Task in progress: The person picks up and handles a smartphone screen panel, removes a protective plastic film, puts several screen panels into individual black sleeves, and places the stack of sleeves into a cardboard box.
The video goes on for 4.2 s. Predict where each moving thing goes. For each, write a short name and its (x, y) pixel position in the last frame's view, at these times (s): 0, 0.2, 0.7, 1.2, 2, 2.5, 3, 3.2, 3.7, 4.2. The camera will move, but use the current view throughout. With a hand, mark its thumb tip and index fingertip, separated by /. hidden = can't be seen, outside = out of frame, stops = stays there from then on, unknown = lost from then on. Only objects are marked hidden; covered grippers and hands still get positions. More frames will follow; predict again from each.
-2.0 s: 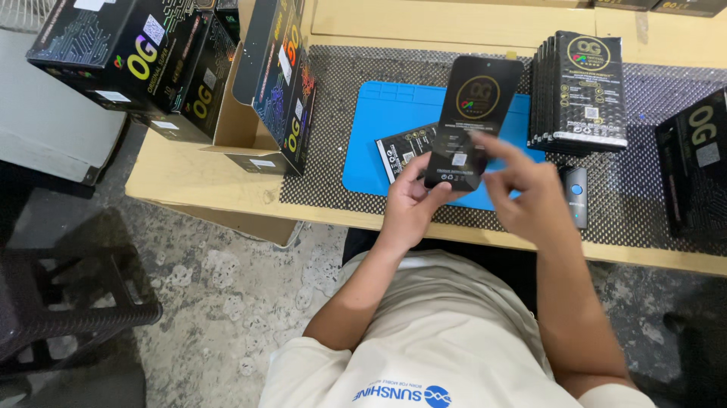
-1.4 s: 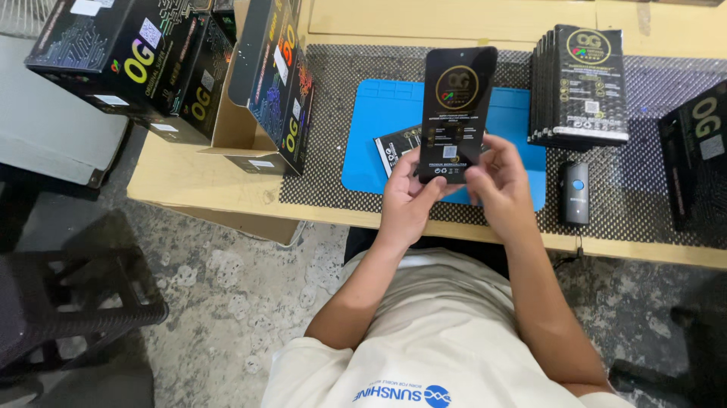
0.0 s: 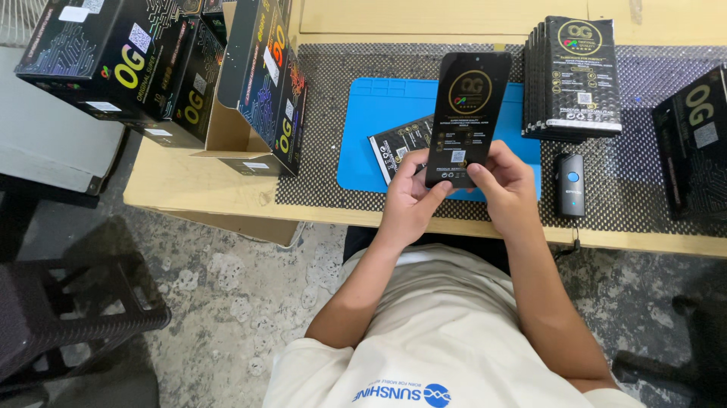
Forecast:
smartphone screen panel: (467, 119) (468, 120) (470, 115) (448, 90) (443, 104) (433, 97) (453, 103) (455, 104) (448, 106) (449, 109)
left hand: (453, 182)/(446, 155) (452, 180)/(446, 154) (478, 189)/(444, 130) (448, 141)/(454, 109) (422, 149)/(449, 115) (425, 147)/(445, 114) (444, 158)/(438, 125) (448, 157)/(443, 122) stops
right hand: (469, 165)/(466, 160) (468, 165)/(465, 162) (465, 168)/(468, 154) (455, 180)/(496, 130) (441, 198)/(430, 206) (467, 195)/(439, 199) (451, 185)/(499, 110) (443, 188)/(501, 112) (451, 180)/(499, 114) (468, 177)/(502, 119)

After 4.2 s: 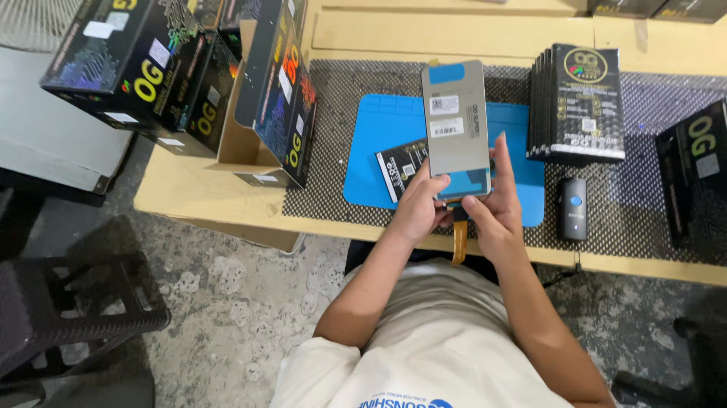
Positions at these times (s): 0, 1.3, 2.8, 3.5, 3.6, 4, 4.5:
smartphone screen panel: (456, 129) (458, 126) (444, 123) (466, 115) (466, 110) (471, 117) (472, 127)
left hand: (451, 173)/(447, 138) (452, 167)/(454, 132) (446, 175)/(444, 135) (457, 157)/(465, 118) (464, 157)/(468, 116) (461, 164)/(490, 128) (460, 170)/(487, 134)
right hand: (473, 196)/(507, 141) (483, 195)/(512, 149) (471, 206)/(504, 156) (463, 229)/(508, 171) (462, 242)/(507, 181) (474, 279)/(470, 274) (470, 301)/(473, 280)

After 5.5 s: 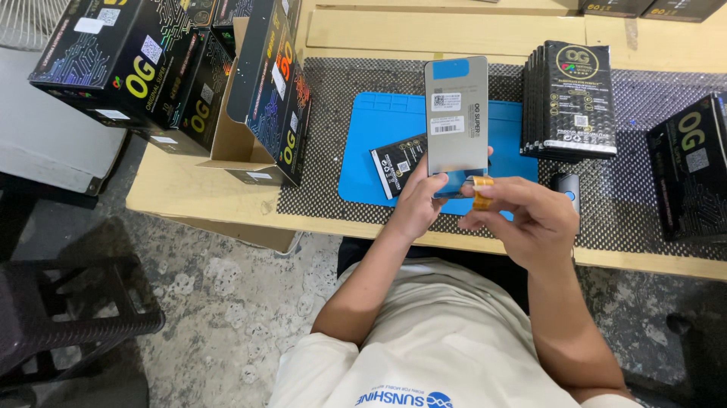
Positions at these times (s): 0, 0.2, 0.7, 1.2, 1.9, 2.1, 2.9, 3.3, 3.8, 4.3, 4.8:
smartphone screen panel: (457, 127) (456, 127) (471, 137) (474, 146) (468, 144) (468, 143) (459, 132) (468, 135) (476, 140) (474, 147) (476, 159)
left hand: (451, 172)/(464, 138) (451, 174)/(468, 141) (445, 188)/(461, 157) (455, 201)/(467, 168) (477, 213)/(481, 177) (459, 207)/(463, 178) (463, 190)/(445, 132) (469, 195)/(432, 122) (463, 199)/(455, 131) (464, 206)/(461, 136) (461, 220)/(465, 144)
right hand: (475, 214)/(481, 195) (476, 215)/(482, 196) (482, 220)/(481, 199) (476, 207)/(481, 183) (481, 154)/(482, 150) (474, 158)/(479, 132) (445, 202)/(505, 141) (448, 200)/(507, 147) (466, 213)/(499, 162) (471, 223)/(475, 182) (468, 214)/(478, 177)

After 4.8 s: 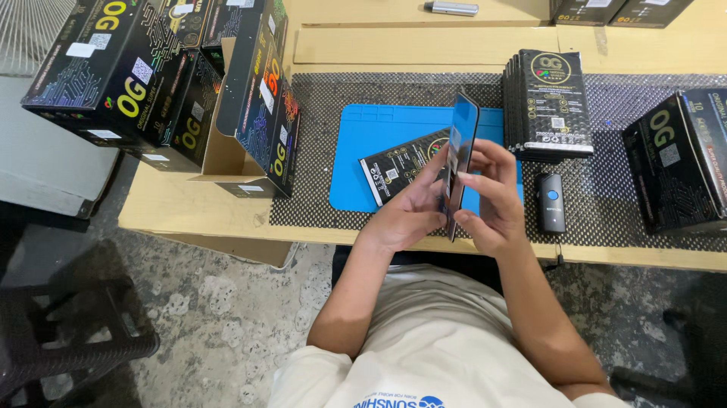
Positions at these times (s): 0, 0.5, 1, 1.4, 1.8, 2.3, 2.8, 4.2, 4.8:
smartphone screen panel: (459, 162) (470, 184) (473, 201) (466, 161) (457, 141) (469, 145) (471, 153) (470, 188) (483, 140)
left hand: (448, 223)/(448, 149) (452, 242)/(460, 165) (455, 247)/(468, 171) (456, 222)/(442, 142) (452, 195)/(425, 136) (471, 213)/(475, 178) (480, 236)/(484, 225) (476, 207)/(482, 204) (450, 176)/(465, 155)
right hand: (454, 215)/(460, 178) (469, 210)/(484, 165) (470, 237)/(481, 152) (482, 173)/(491, 110) (456, 162)/(487, 110) (474, 168)/(476, 126) (472, 176)/(470, 122) (463, 209)/(475, 145) (475, 162)/(521, 128)

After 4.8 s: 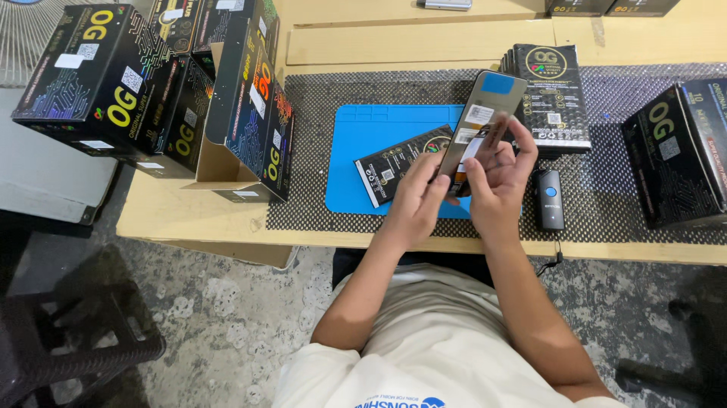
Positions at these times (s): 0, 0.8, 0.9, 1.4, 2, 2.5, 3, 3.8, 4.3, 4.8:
smartphone screen panel: (478, 135) (448, 151) (444, 150) (440, 147) (448, 153) (449, 152) (448, 154) (440, 150) stops
black handheld barcode scanner: (549, 199) (549, 199) (549, 199) (564, 197) (578, 214) (517, 264) (509, 254) (550, 196) (538, 205) (535, 207)
left hand: (446, 173)/(461, 151) (423, 185)/(431, 157) (424, 186)/(431, 157) (425, 184)/(431, 152) (428, 187)/(432, 157) (428, 189)/(430, 157) (428, 190)/(432, 156) (426, 189)/(427, 156) stops
right hand: (471, 157)/(517, 122) (489, 202)/(507, 168) (521, 212)/(539, 191) (550, 207)/(557, 175) (561, 217)/(607, 202) (506, 276)/(517, 267) (503, 266)/(508, 254) (552, 207)/(542, 182) (522, 221)/(527, 191) (478, 247)/(466, 250)

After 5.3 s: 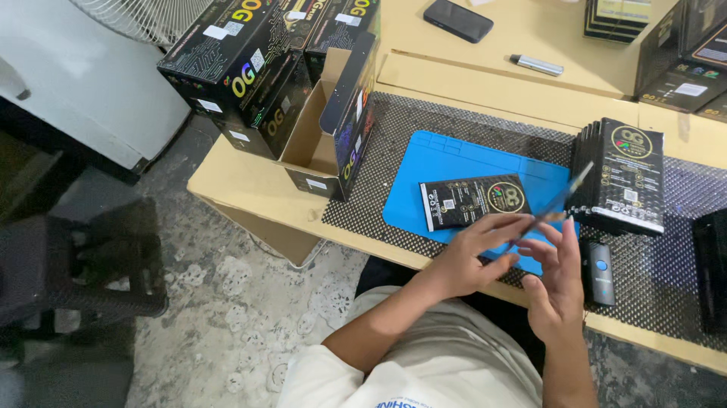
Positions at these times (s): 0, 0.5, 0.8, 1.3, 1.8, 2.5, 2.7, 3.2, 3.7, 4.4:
smartphone screen panel: (549, 212) (591, 235) (613, 246) (640, 272) (634, 268) (630, 262) (613, 257) (618, 237) hidden hidden
black OG sleeve: (475, 202) (475, 202) (475, 205) (485, 223) (488, 228) (499, 230) (500, 228) (514, 226) (551, 219) (591, 187)
left hand: (514, 256)/(529, 223) (521, 251)/(539, 213) (482, 236)/(478, 176) (485, 256)/(491, 197) (481, 242)/(497, 218) (497, 262)/(519, 206) (494, 259)/(518, 201) (511, 261)/(511, 186) (561, 259)/(526, 195) (563, 227)/(549, 169)
right hand: (533, 274)/(568, 222) (563, 257)/(579, 236) (582, 265)/(609, 239) (604, 285)/(648, 270) (601, 286)/(644, 266) (582, 279)/(624, 258) (556, 278)/(603, 253) (618, 253)/(605, 210) (626, 224)/(594, 183) (606, 256)/(624, 223)

